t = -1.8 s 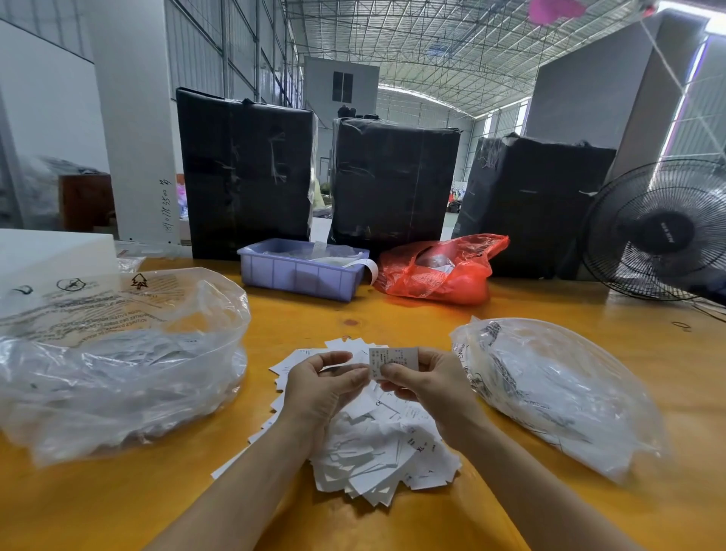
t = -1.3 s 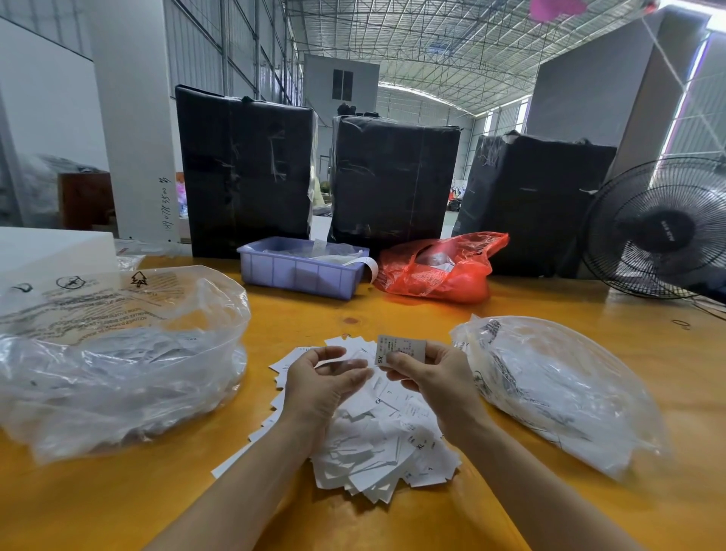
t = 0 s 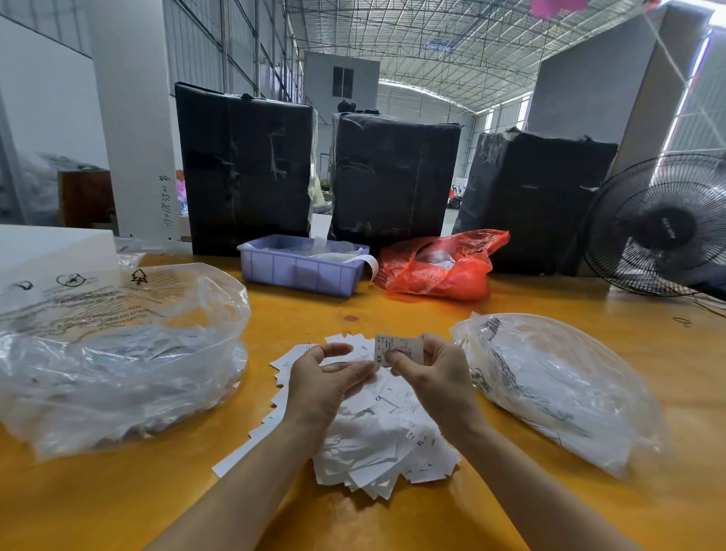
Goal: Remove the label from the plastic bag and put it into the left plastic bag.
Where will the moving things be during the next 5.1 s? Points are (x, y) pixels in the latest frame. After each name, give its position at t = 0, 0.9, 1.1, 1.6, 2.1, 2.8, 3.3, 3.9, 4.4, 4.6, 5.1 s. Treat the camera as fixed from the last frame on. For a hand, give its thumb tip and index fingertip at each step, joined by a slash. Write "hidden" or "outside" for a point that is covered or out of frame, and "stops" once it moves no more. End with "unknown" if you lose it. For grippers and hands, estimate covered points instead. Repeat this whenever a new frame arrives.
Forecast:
small white printed label: (398, 350) (380, 376) (373, 379) (363, 373) (380, 377) (196, 269) hidden hidden hidden hidden hidden
left hand: (379, 366)/(355, 347) (363, 360)/(347, 350) (359, 358)/(342, 349) (356, 343)/(367, 353) (368, 360)/(370, 365) (196, 283)/(185, 284) (90, 289)/(90, 288) (383, 336)/(386, 350) (317, 338)/(313, 345) (315, 340)/(307, 340) (324, 334)/(326, 341)
right hand: (386, 351)/(396, 359) (373, 376)/(372, 380) (372, 383)/(367, 371) (370, 359)/(356, 372) (390, 355)/(389, 356) (549, 357)/(555, 367) (552, 356)/(564, 377) (383, 349)/(385, 353) (336, 418)/(342, 377) (366, 386)/(371, 392) (412, 368)/(400, 360)

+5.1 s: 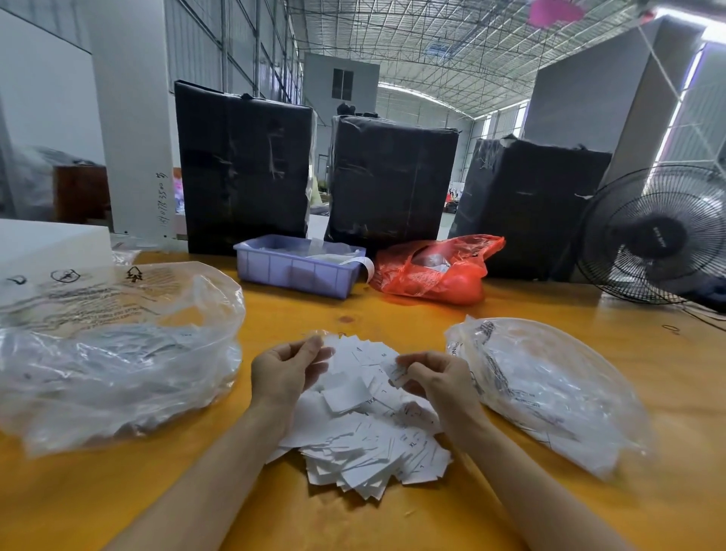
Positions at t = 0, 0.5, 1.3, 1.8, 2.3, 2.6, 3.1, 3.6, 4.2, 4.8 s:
small white printed label: (396, 373) (383, 355) (396, 357) (401, 358) (408, 354) (408, 352) (409, 348) (410, 345) (394, 362) (380, 384)
left hand: (319, 335)/(321, 342) (359, 373)/(347, 355) (369, 373)/(352, 358) (357, 359)/(342, 344) (354, 358)/(338, 346) (367, 360)/(345, 346) (376, 374)/(357, 346) (374, 370)/(368, 374) (365, 361)/(370, 372) (371, 372)/(370, 369)
right hand: (406, 370)/(394, 362) (385, 373)/(392, 346) (402, 354)/(392, 357) (393, 361)/(390, 355) (404, 352)/(402, 333) (362, 370)/(366, 380) (379, 359)/(380, 368) (397, 351)/(406, 322) (385, 362)/(386, 354) (367, 398)/(370, 363)

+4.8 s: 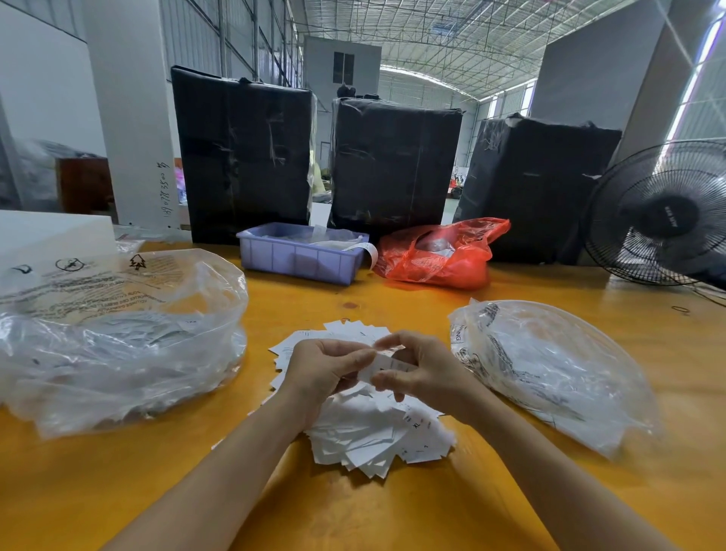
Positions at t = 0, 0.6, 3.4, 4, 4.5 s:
small white printed label: (383, 367) (368, 342) hidden hidden hidden
left hand: (374, 355)/(374, 353) (376, 344)/(366, 338) (203, 248)/(225, 242) (382, 331)/(377, 337) (319, 311)/(310, 320)
right hand: (371, 381)/(373, 346) (380, 344)/(378, 339) (537, 329)/(548, 322) (378, 348)/(386, 326) (341, 388)/(346, 378)

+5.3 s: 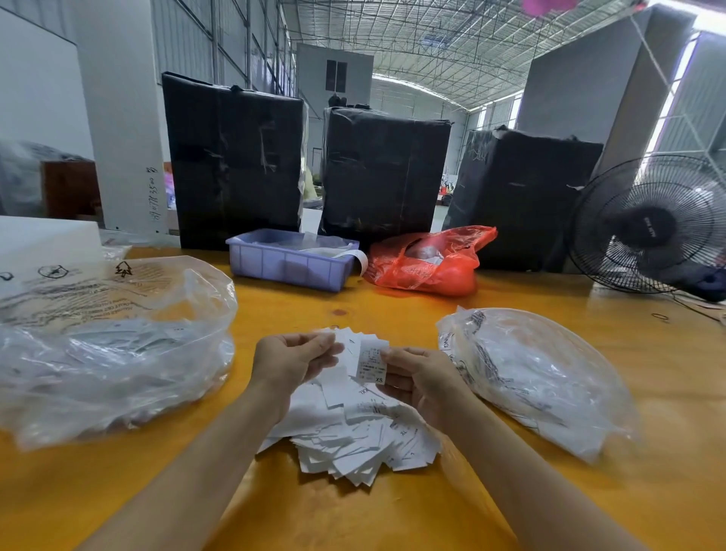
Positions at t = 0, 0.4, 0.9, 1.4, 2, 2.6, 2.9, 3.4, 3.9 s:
small white printed label: (372, 361) (391, 342) (359, 367) (381, 361) (383, 355) (394, 344) (389, 346) (389, 346) (384, 354)
left hand: (333, 335)/(332, 339) (359, 352)/(357, 356) (341, 347)/(321, 332) (359, 378)/(354, 347) (355, 354)/(357, 358) (353, 343)/(360, 359) (364, 359)/(360, 348) (354, 354)/(350, 338) (368, 358)/(373, 358)
right hand: (377, 354)/(373, 356) (382, 355)/(396, 330) (355, 365)/(348, 364) (374, 360)/(383, 369) (378, 352)/(379, 356) (388, 339)/(384, 343) (383, 346)/(383, 345) (382, 341)/(377, 341) (373, 354)/(376, 359)

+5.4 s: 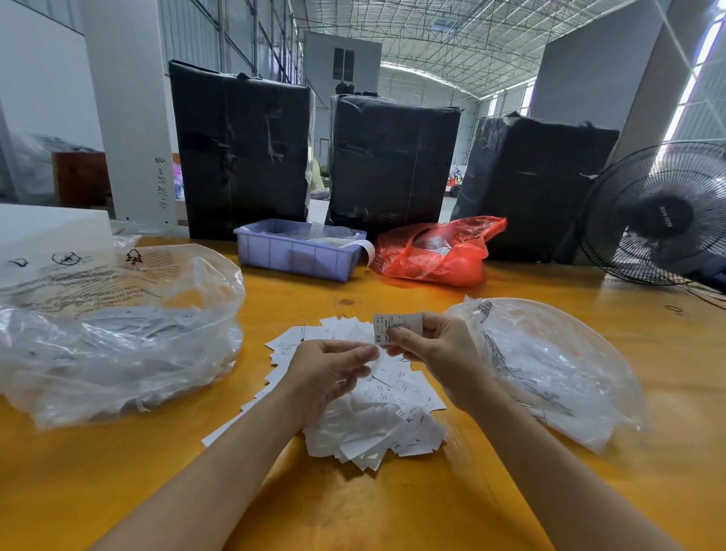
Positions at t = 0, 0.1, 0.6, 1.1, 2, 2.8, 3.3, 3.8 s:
small white printed label: (397, 328) (395, 331) (394, 330) (394, 329) (392, 331) (395, 329) (387, 342) (379, 346)
left hand: (378, 352)/(378, 350) (378, 352)/(377, 351) (378, 351)/(376, 351) (378, 353)/(375, 352) (376, 350)/(372, 348) (376, 348)/(376, 349) (374, 352)/(373, 352) (380, 358)/(379, 367)
right hand: (388, 331)/(388, 327) (386, 335)/(385, 330) (386, 334)/(384, 332) (385, 333)/(385, 331) (384, 335)/(384, 333) (386, 333)/(391, 335) (376, 348)/(385, 351) (383, 349)/(373, 351)

